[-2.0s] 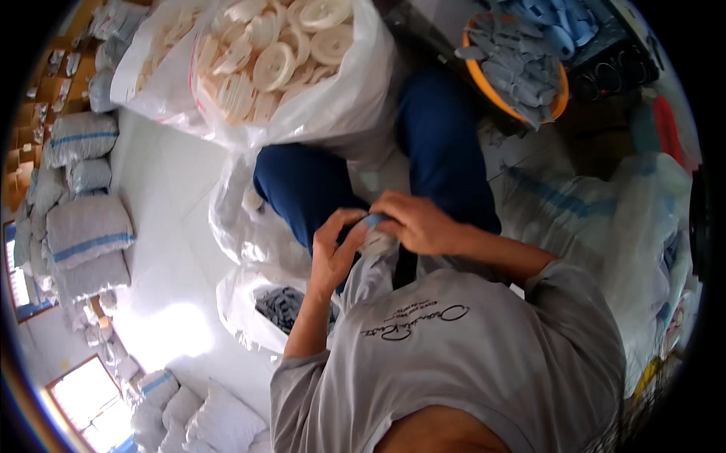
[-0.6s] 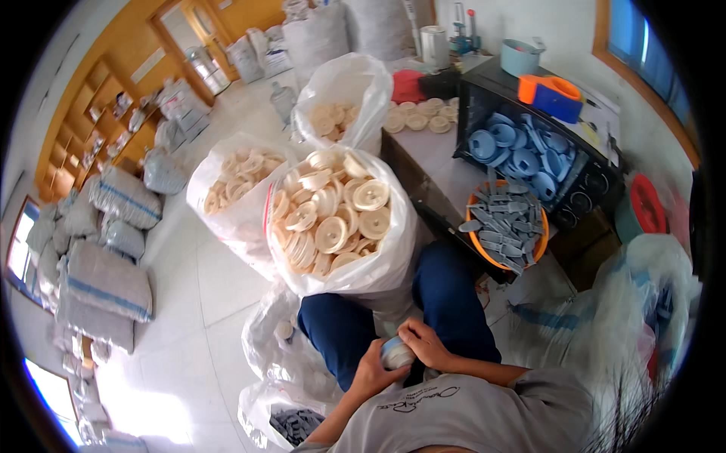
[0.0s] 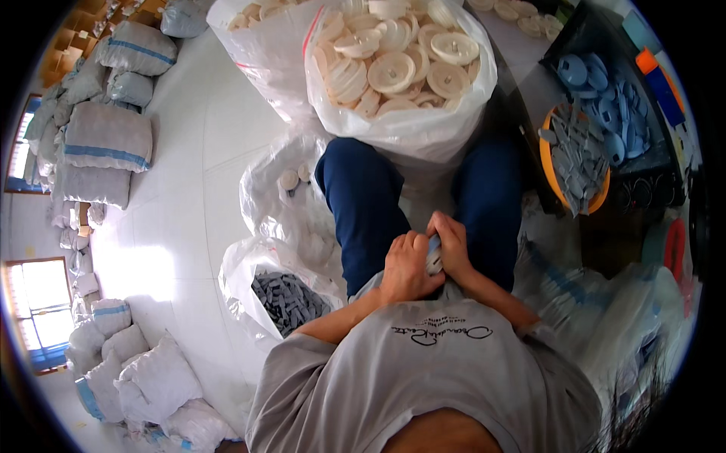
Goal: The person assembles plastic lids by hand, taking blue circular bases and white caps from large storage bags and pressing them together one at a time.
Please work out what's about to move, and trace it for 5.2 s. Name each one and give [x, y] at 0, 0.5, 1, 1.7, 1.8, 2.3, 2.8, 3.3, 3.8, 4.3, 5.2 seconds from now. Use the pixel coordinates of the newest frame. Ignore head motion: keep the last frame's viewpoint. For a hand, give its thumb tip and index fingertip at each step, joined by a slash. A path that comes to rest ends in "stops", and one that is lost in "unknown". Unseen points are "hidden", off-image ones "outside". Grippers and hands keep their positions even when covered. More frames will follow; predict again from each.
assembled blue and white lid: [433, 256] [411, 256] [409, 263] [406, 267] [402, 266] hidden hidden hidden hidden hidden hidden
left hand: [436, 268]/[425, 246] [405, 266]/[403, 242] [398, 259]/[401, 249] [410, 288]/[397, 252] [408, 288]/[395, 252] [274, 181]/[246, 169] [427, 152]/[432, 142] [481, 169]/[486, 162] [450, 194]/[451, 190] [440, 201]/[441, 196] [450, 214]/[453, 208]
right hand: [436, 215]/[432, 236] [413, 248]/[411, 239] [409, 263]/[412, 254] [410, 261]/[408, 254] [405, 259]/[403, 251] [422, 227]/[422, 222] [563, 250]/[568, 243] [592, 192]/[579, 197] [631, 181]/[634, 189] [647, 178]/[663, 199] unknown

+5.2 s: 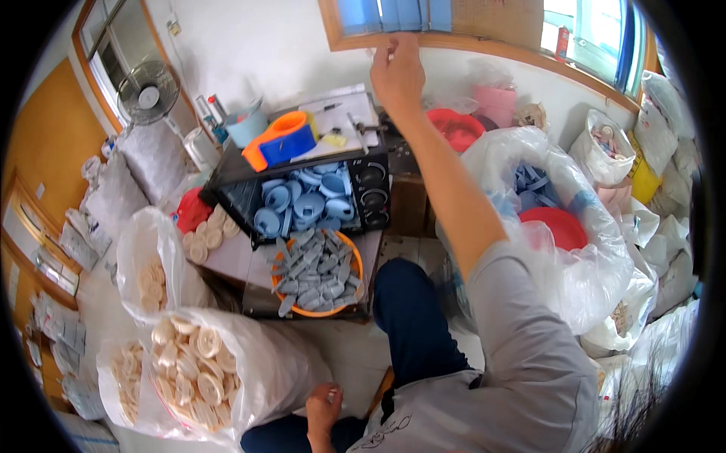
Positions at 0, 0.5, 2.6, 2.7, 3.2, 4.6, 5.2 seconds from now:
purple work glove: hidden [482, 125] [222, 377] [235, 375] stops
left hand: [338, 391]/[335, 387] [340, 387]/[339, 385] outside/[256, 411] [272, 447]/[271, 406] [318, 415]/[296, 375] [394, 426]/[331, 400] [378, 426]/[341, 413]
right hand: [376, 52]/[393, 44] [496, 116]/[494, 115] [219, 373]/[212, 371] [275, 400]/[265, 396] [314, 395]/[306, 391] [343, 396]/[343, 392] [355, 419]/[351, 416]

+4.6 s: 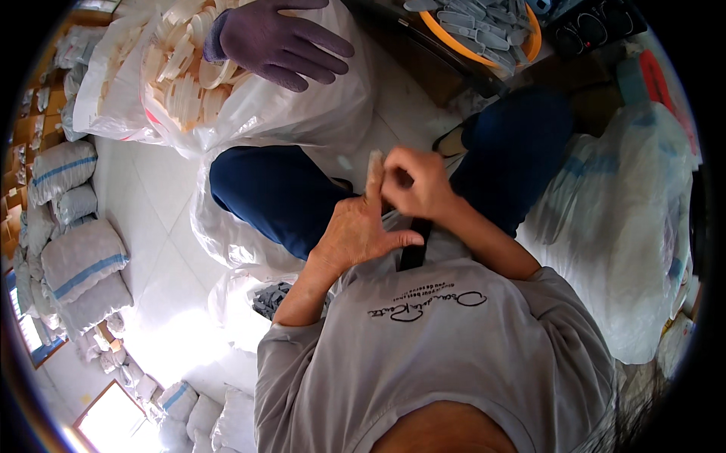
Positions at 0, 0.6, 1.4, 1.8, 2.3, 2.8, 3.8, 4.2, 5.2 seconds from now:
left hand: [421, 250]/[376, 159] [390, 229]/[367, 182] [376, 235]/[380, 198] [354, 212]/[365, 174] [355, 221]/[372, 179] [376, 230]/[375, 180] [358, 207]/[386, 198] [346, 201]/[389, 211] [340, 193]/[355, 193]
right hand: [395, 163]/[401, 160] [380, 202]/[379, 196] [398, 198]/[396, 192] [385, 190]/[387, 184] [374, 205]/[378, 196] [379, 200]/[384, 194] [383, 195]/[391, 190] [382, 182]/[388, 179] [403, 155]/[403, 151]

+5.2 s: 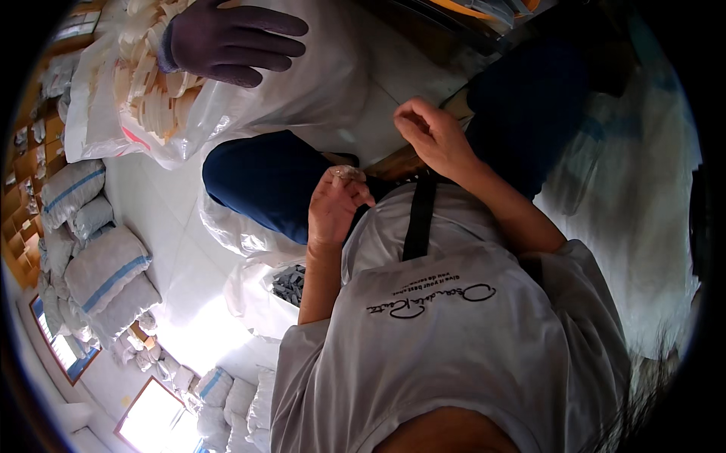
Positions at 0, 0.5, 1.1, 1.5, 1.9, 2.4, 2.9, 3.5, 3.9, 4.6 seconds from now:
purple work glove: [229, 41] [229, 41] [229, 41] [183, 47] [350, 120] [364, 133] [350, 125] [374, 115] [390, 127] [320, 134]
left hand: [333, 177]/[350, 174] [333, 164]/[340, 163] [226, 146]/[210, 121] [161, 123]/[160, 106] [331, 111]/[307, 89] [371, 155]/[370, 145] [345, 130]/[347, 115] [382, 104]/[396, 89] [406, 131]/[413, 111] [234, 122]/[277, 46]
right hand: [398, 127]/[399, 123] [411, 133]/[402, 126] [288, 58]/[287, 43] [207, 44]/[188, 41] [358, 131]/[373, 100] [361, 124]/[364, 123] [364, 151]/[367, 145] [359, 170]/[366, 159] [366, 169]/[370, 161] [343, 212]/[356, 210]

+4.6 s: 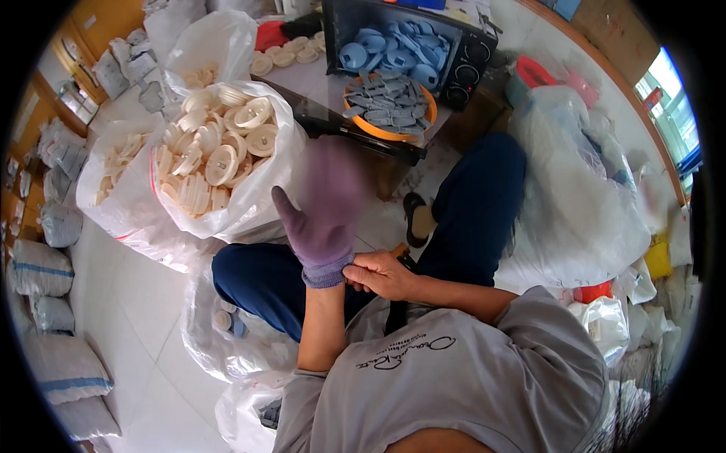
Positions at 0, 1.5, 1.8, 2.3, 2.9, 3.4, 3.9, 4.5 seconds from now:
purple work glove: [323, 221] [318, 249] [317, 252] [316, 265] [322, 257] [305, 285] [292, 301] [301, 288]
blue circular lid base: hidden hidden hidden hidden [371, 41] [351, 255] [289, 258] [300, 243]
grey plastic lever: hidden hidden hidden hidden hidden [377, 238] [329, 203] [329, 220]
left hand: [280, 193]/[312, 152] [343, 227]/[340, 223] [339, 229]/[337, 226] [335, 243]/[334, 242] [337, 225]/[341, 226] [328, 248]/[348, 236] [287, 264]/[279, 252] [295, 251]/[275, 242]
right hand: [344, 276]/[351, 281] [327, 163]/[326, 158] [351, 112]/[349, 105] [371, 32]/[381, 29] [370, 47]/[372, 38] [390, 250]/[375, 249] [319, 196]/[316, 202] [327, 224]/[324, 221]

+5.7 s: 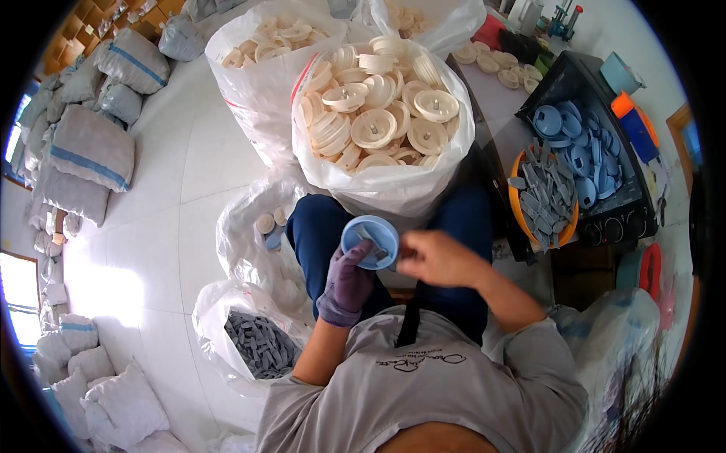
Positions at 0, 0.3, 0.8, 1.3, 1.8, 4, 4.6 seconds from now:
purple work glove: [346, 284] [344, 282] [359, 277] [363, 279] [366, 288] [377, 290] [376, 295]
blue circular lid base: [370, 242] [369, 240] [380, 239] [390, 254] [393, 265] [398, 256] [398, 261]
white round cap: [427, 135] [423, 134] [394, 230] [405, 252] [405, 256] [404, 265] [404, 270]
left hand: [364, 246]/[369, 233] [362, 242]/[366, 228] [390, 243]/[390, 225] [375, 242]/[393, 220] [368, 246]/[399, 237] [415, 277]/[394, 246] [417, 282]/[397, 252]
right hand: [401, 266]/[400, 252] [386, 135]/[402, 139] [404, 250]/[406, 241] [409, 263]/[406, 226] [415, 278]/[414, 233] [406, 222]/[403, 241] [408, 227]/[404, 247]

